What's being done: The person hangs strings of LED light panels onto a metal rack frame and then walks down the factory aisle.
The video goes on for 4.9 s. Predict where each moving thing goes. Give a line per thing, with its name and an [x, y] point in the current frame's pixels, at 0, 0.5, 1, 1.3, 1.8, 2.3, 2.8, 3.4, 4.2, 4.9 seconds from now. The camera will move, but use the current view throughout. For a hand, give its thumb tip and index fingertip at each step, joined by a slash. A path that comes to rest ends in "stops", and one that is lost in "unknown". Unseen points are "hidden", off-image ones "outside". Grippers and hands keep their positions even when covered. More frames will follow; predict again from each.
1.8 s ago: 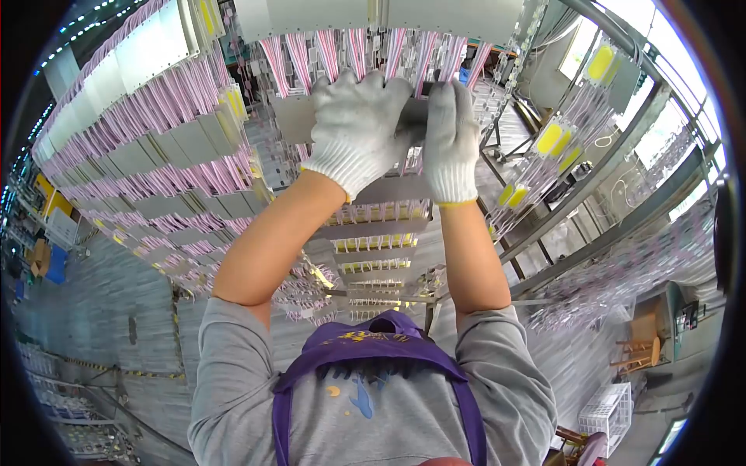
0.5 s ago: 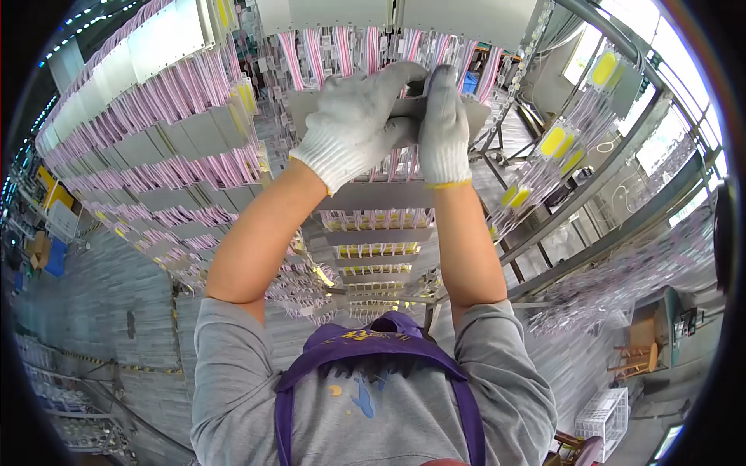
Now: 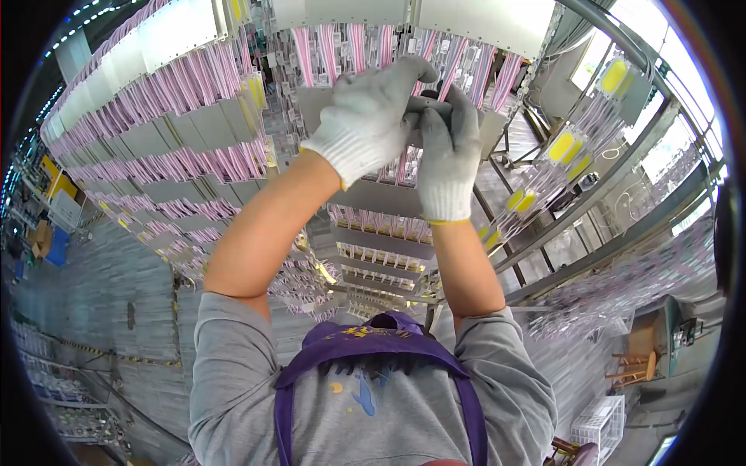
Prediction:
string of grey LED panels with pink wires: [394, 169] [393, 166] [384, 168] [377, 165] [358, 158] [367, 159] [356, 162] [362, 160] [360, 160] [375, 165]
left hand: [410, 110]/[421, 73] [413, 115]/[415, 83] [386, 118]/[414, 83] [329, 93]/[298, 70] [333, 126]/[326, 109] [357, 120]/[312, 91] [336, 113]/[344, 102] [340, 124]/[321, 105] [323, 100]/[319, 100] [329, 117]/[315, 118]
right hand: [436, 115]/[445, 90] [465, 74]/[420, 81] [406, 125]/[422, 94] [398, 133]/[414, 108] [387, 110]/[402, 91] [365, 83]/[381, 83] [381, 94]/[370, 96] [350, 100]/[375, 86] [340, 101]/[356, 93] [328, 106]/[337, 92]

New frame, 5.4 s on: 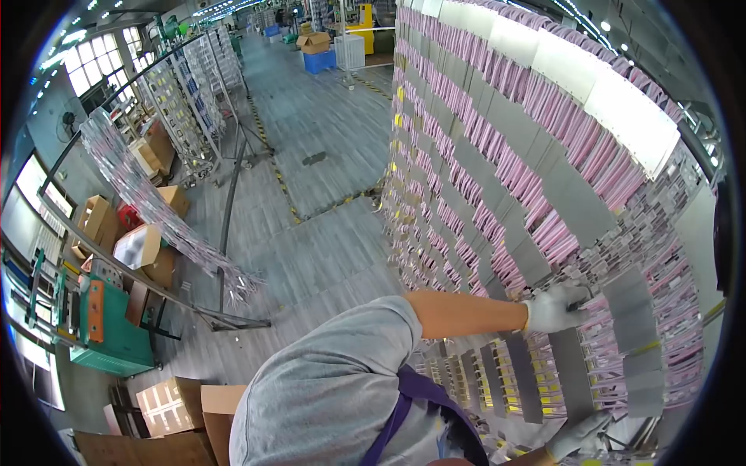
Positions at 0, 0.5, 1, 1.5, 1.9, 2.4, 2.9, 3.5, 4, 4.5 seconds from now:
string of grey LED panels with pink wires: [571, 367] [565, 372] [572, 372] [577, 372] [571, 381] [564, 379] [550, 372] [548, 389] [511, 390] [542, 381]
left hand: [584, 315]/[584, 301] [564, 337]/[571, 314] [564, 343]/[578, 303] [574, 392]/[596, 377] [550, 413]/[579, 381] [554, 410]/[576, 382] [546, 405]/[573, 386] [566, 391]/[572, 386] [575, 380]/[580, 376] [548, 397]/[565, 386]
right hand: [605, 410]/[616, 410] [599, 411]/[610, 409] [596, 407]/[607, 408] [592, 412]/[602, 409] [596, 425]/[596, 404] [585, 435]/[577, 415] [583, 420]/[586, 414] [579, 406]/[574, 407] [578, 397]/[574, 405] [561, 414]/[569, 420]

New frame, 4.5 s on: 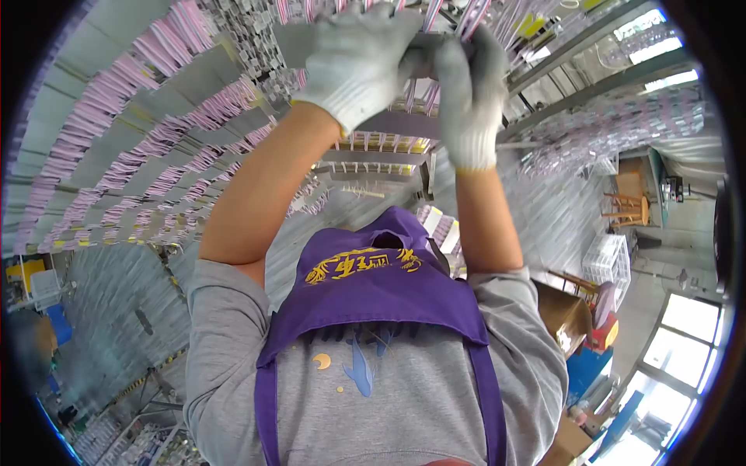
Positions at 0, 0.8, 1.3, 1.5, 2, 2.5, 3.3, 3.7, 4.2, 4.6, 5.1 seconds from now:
string of grey LED panels with pink wires: [390, 64] [446, 70] [434, 55] [412, 70] [392, 75] [381, 76] [380, 71] [385, 65] [379, 66] [382, 81] [380, 60]
left hand: [419, 58]/[410, 31] [453, 60]/[466, 3] [427, 35]/outside [442, 63]/[465, 11] [395, 80]/[348, 34] [384, 78]/[337, 40] [391, 87]/[264, 55] [382, 87]/[306, 63] [345, 90]/[323, 75] [357, 108]/[354, 82] [363, 79]/[342, 73]
right hand: [462, 42]/[472, 33] [467, 7]/[420, 7] [490, 64]/[502, 31] [452, 31]/[453, 5] [453, 19]/[416, 27] [432, 47]/[420, 22] [412, 12]/[391, 15] [405, 37]/[380, 41] [419, 40]/[429, 16] [410, 46]/[389, 36] [370, 36]/[355, 38]

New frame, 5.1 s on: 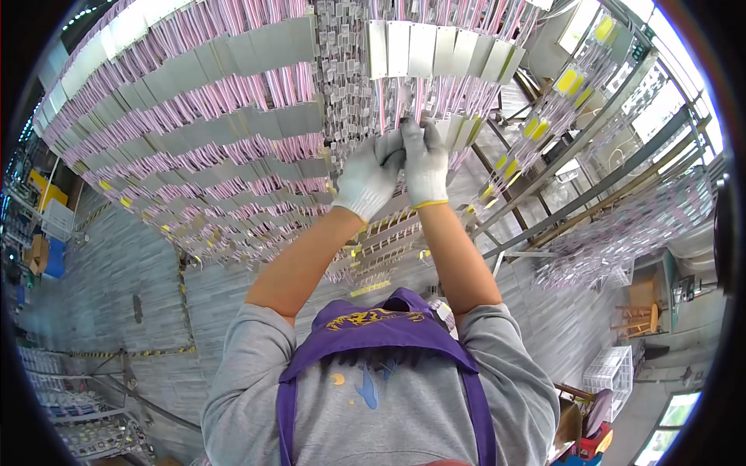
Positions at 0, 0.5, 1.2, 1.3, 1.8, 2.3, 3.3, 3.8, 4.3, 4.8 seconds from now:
string of grey LED panels with pink wires: [414, 142] [412, 147] [414, 147] [412, 145] [413, 148] [413, 172] [424, 258] [424, 198] [415, 181] [435, 178]
left hand: [401, 153]/[389, 146] [389, 154]/[393, 148] [375, 133]/[391, 154] [389, 149]/[383, 147] [372, 186]/[374, 184] [372, 202]/[363, 186] [385, 280]/[365, 260] [439, 256]/[430, 222] [434, 254]/[418, 207] [451, 254]/[427, 241]
right hand: [410, 124]/[401, 124] [436, 105]/[407, 120] [397, 139]/[393, 129] [393, 135]/[397, 130] [450, 166]/[477, 155] [445, 205]/[454, 195] [488, 285]/[476, 272] [478, 236]/[468, 231] [463, 223]/[437, 213] [478, 216]/[455, 215]

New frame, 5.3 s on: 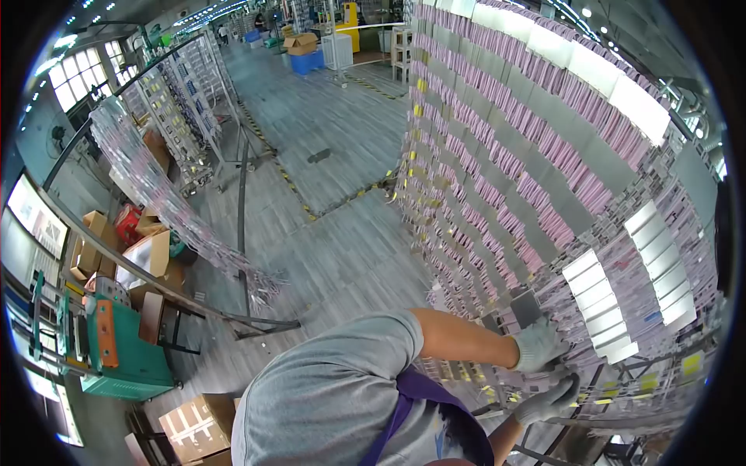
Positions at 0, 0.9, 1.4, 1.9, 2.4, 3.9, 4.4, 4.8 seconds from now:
string of grey LED panels with pink wires: [583, 320] [588, 314] [580, 296] [511, 286] hidden hidden hidden hidden
left hand: [547, 364]/[556, 346] [559, 346]/[561, 336] [545, 334]/[554, 323] [343, 246]/[347, 243] [314, 242]/[313, 247] [279, 108]/[278, 114] [236, 95]/[233, 102] [238, 107]/[237, 110]
right hand: [572, 380]/[581, 377] [568, 350]/[568, 351] [578, 335]/[579, 325] [540, 283]/[547, 290] [429, 234]/[435, 239] [346, 106]/[349, 108] [294, 73]/[296, 76] [306, 80]/[309, 81]

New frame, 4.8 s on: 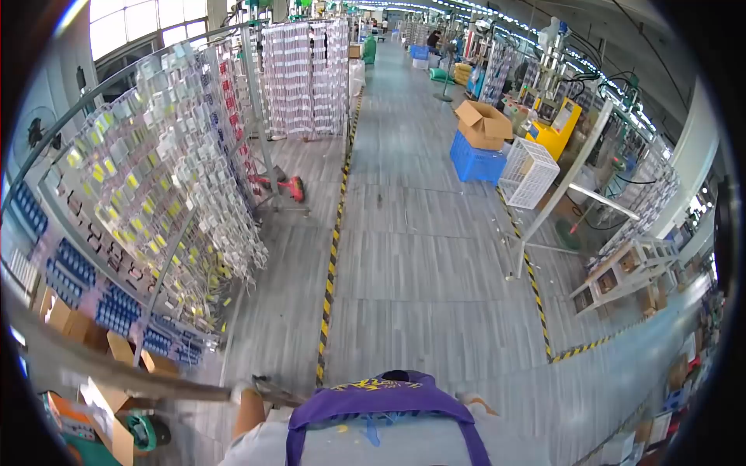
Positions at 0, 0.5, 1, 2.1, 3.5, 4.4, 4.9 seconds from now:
left hand: [254, 390]/[250, 391] [377, 238]/[374, 242] [353, 198]/[348, 201] [379, 113]/[374, 116] [394, 68]/[388, 70] [393, 54]/[391, 56] [389, 54]/[388, 56]
right hand: [454, 401]/[457, 399] [445, 258]/[449, 266] [450, 207]/[451, 211] [424, 126]/[425, 129] [422, 80]/[423, 82] [414, 65]/[414, 67] [409, 57]/[410, 58]

